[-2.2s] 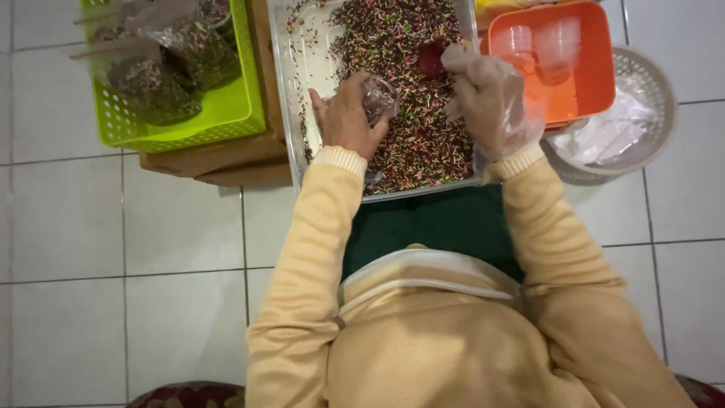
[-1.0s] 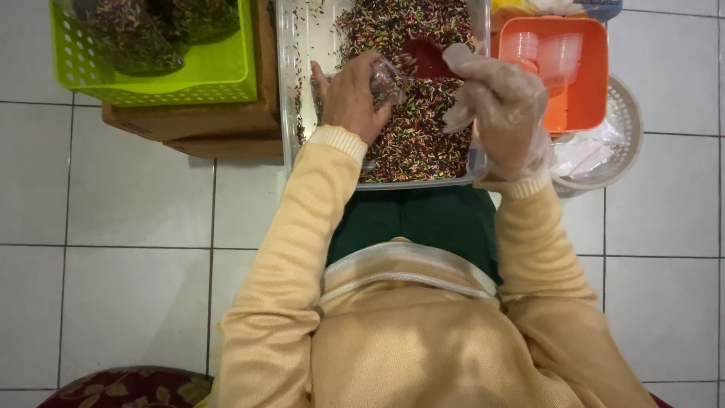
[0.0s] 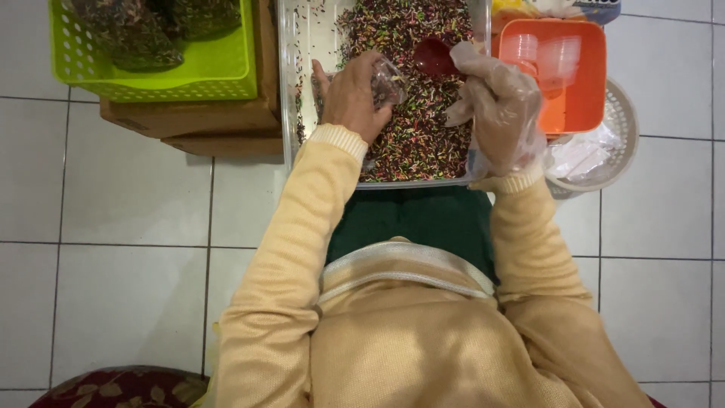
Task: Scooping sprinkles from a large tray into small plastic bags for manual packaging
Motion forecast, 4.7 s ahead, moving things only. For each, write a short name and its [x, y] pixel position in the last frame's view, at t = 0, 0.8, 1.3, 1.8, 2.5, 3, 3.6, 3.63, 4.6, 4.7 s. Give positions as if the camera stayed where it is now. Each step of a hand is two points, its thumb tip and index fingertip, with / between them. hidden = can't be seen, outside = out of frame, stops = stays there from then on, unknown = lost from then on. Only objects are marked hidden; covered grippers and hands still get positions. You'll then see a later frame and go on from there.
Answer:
dark red plastic spoon: [439, 59] [441, 57] [448, 55] [446, 62] [440, 52] [458, 51] [442, 62] [442, 64] [454, 74] [453, 72]
small clear plastic bag of sprinkles: [385, 85] [384, 87] [379, 86] [377, 88] [375, 87] [376, 89] [376, 86] [376, 86] [359, 79] [365, 80]
left hand: [395, 105]/[378, 60] [394, 106]/[377, 59] [390, 106]/[373, 58] [390, 101]/[373, 60] [389, 102]/[370, 60] [389, 103]/[370, 59] [389, 104]/[369, 58] [389, 104]/[369, 58] [352, 72]/[354, 75] [348, 73]/[351, 75]
right hand: [477, 72]/[458, 67] [477, 70]/[460, 65] [479, 70]/[465, 62] [476, 66]/[457, 61] [469, 62]/[449, 59] [481, 65]/[469, 58] [478, 73]/[466, 61] [474, 75]/[466, 64] [471, 95]/[466, 81] [469, 93]/[464, 80]

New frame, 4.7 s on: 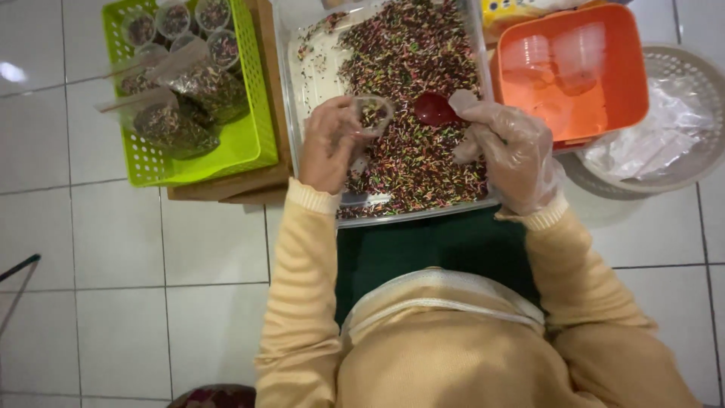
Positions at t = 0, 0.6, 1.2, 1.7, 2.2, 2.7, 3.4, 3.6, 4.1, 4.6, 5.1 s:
dark red plastic spoon: [439, 110] [436, 106] [426, 117] [438, 113] [431, 114] [423, 100] [402, 110] [425, 100] [429, 109] [425, 108] [416, 103]
small clear plastic bag of sprinkles: [366, 127] [355, 134] [356, 145] [370, 139] [378, 131] [378, 132] [389, 119] stops
left hand: [349, 124]/[351, 126] [341, 124]/[344, 132] [344, 133]/[348, 140] [379, 177]/[344, 120] [367, 169]/[348, 123] [368, 169]/[347, 125] [407, 148]/[379, 92] [405, 143]/[382, 89] [404, 146]/[392, 94] [402, 145]/[388, 97] [401, 146]/[384, 96]
right hand: [462, 126]/[452, 116] [463, 125]/[456, 113] [458, 130]/[447, 121] [454, 125]/[448, 114] [465, 115]/[448, 108] [460, 115]/[443, 111] [442, 118]/[430, 112] [450, 112]/[440, 100] [454, 116]/[441, 104] [454, 111]/[438, 104] [444, 113]/[431, 105]

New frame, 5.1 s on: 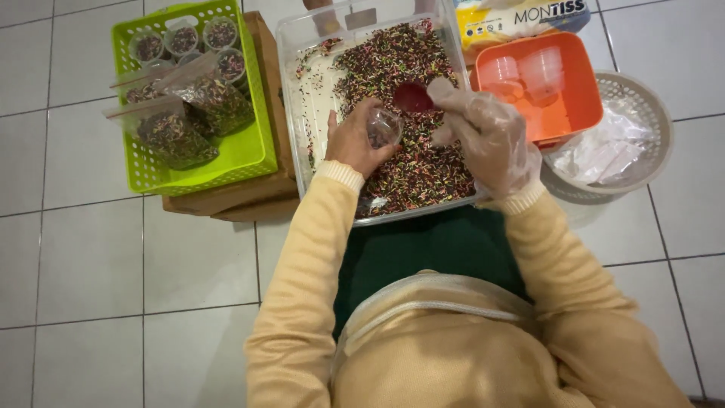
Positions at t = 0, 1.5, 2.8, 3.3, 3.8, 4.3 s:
dark red plastic spoon: [418, 99] [429, 96] [418, 110] [431, 117] [432, 113] [416, 116]
right hand: [443, 107]/[432, 99] [456, 92]/[440, 87] [446, 115]/[436, 109] [460, 114]/[448, 107] [449, 131]/[440, 118] [442, 123]/[434, 117]

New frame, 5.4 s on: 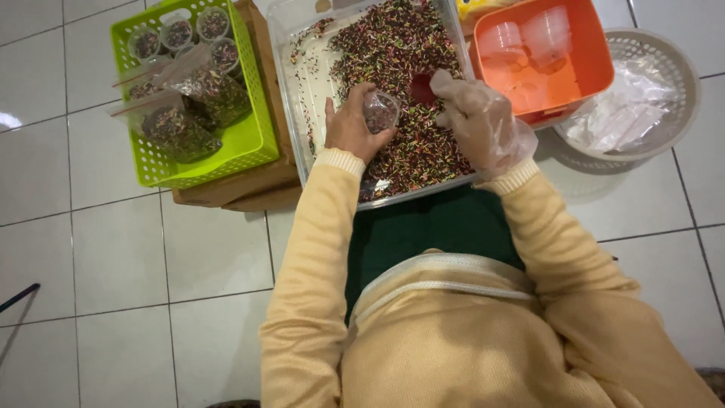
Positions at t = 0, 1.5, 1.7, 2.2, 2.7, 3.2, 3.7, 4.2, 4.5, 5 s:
dark red plastic spoon: [426, 87] [421, 83] [417, 94] [409, 82] [422, 82] [422, 79] [413, 77] [426, 119] [432, 126] [432, 136]
small clear plastic bag of sprinkles: [378, 113] [379, 113] [380, 114] [380, 112] [380, 113] [380, 113] [380, 110] [370, 120] [363, 121] [363, 121]
left hand: [396, 134]/[373, 90] [398, 136]/[374, 90] [398, 136]/[373, 90] [398, 135]/[373, 90] [399, 136]/[374, 92] [398, 132]/[373, 90] [400, 130]/[373, 85] [374, 147]/[347, 102] [370, 182]/[345, 159] [362, 171]/[345, 161]
right hand: [447, 92]/[438, 89] [448, 89]/[438, 87] [441, 96]/[433, 91] [443, 89]/[434, 86] [448, 73]/[432, 74] [449, 78]/[434, 77] [444, 78]/[430, 71] [446, 129]/[437, 116] [447, 134]/[440, 119] [453, 134]/[439, 116]

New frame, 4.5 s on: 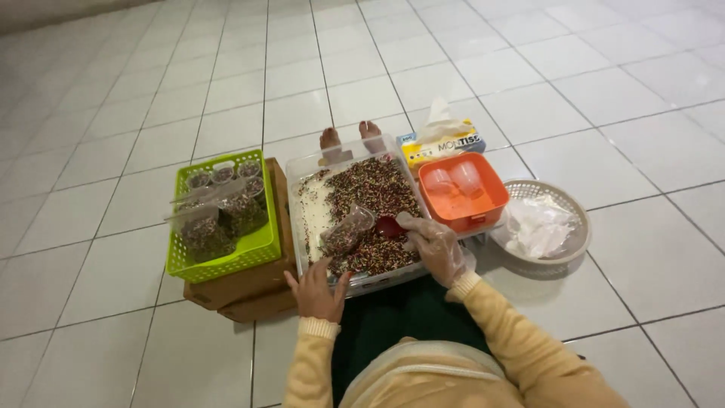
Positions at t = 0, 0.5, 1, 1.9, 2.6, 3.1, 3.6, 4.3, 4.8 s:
dark red plastic spoon: [392, 228] [393, 234] [391, 221] [400, 202] [396, 190] [367, 143] [373, 183] [355, 153] [379, 195]
small clear plastic bag of sprinkles: [346, 232] [346, 232] [346, 232] [351, 239] [355, 229] [356, 221] [361, 226] stops
left hand: [351, 276]/[332, 259] [345, 272]/[331, 266] [343, 264]/[326, 254] [359, 229]/[352, 224] [357, 200]/[360, 192] [363, 248]/[340, 210] [358, 254]/[341, 217] [359, 254]/[342, 220] [355, 256]/[340, 224]
right hand: [403, 233]/[397, 223] [407, 233]/[396, 221] [401, 222]/[410, 215] [414, 208]/[407, 201] [411, 191]/[404, 189] [386, 146]/[383, 145] [400, 171]/[385, 176] [376, 145]/[366, 141] [398, 179]/[379, 180]

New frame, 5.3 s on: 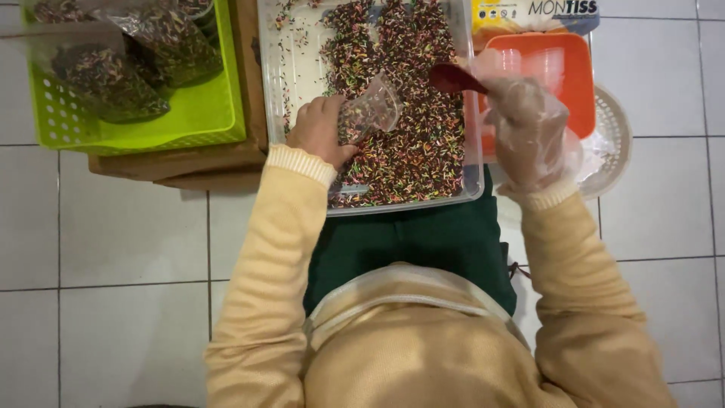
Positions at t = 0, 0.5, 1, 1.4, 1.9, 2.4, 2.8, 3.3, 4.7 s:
dark red plastic spoon: [458, 79] [451, 86] [446, 97] [439, 100] [437, 107] [438, 88] [438, 97] [432, 103] [438, 89]
left hand: [355, 152]/[340, 101] [351, 152]/[340, 102] [353, 152]/[340, 102] [368, 147]/[353, 91] [378, 141]/[366, 85] [384, 139]/[383, 80] [386, 139]/[382, 93] [386, 138]/[379, 91] [376, 109]/[383, 108]
right hand: [496, 83]/[478, 82] [481, 97]/[471, 84] [476, 106]/[466, 95] [474, 112]/[462, 100] [470, 117]/[454, 102] [467, 103]/[457, 90] [465, 104]/[455, 90] [463, 107]/[451, 100] [470, 103]/[461, 95]

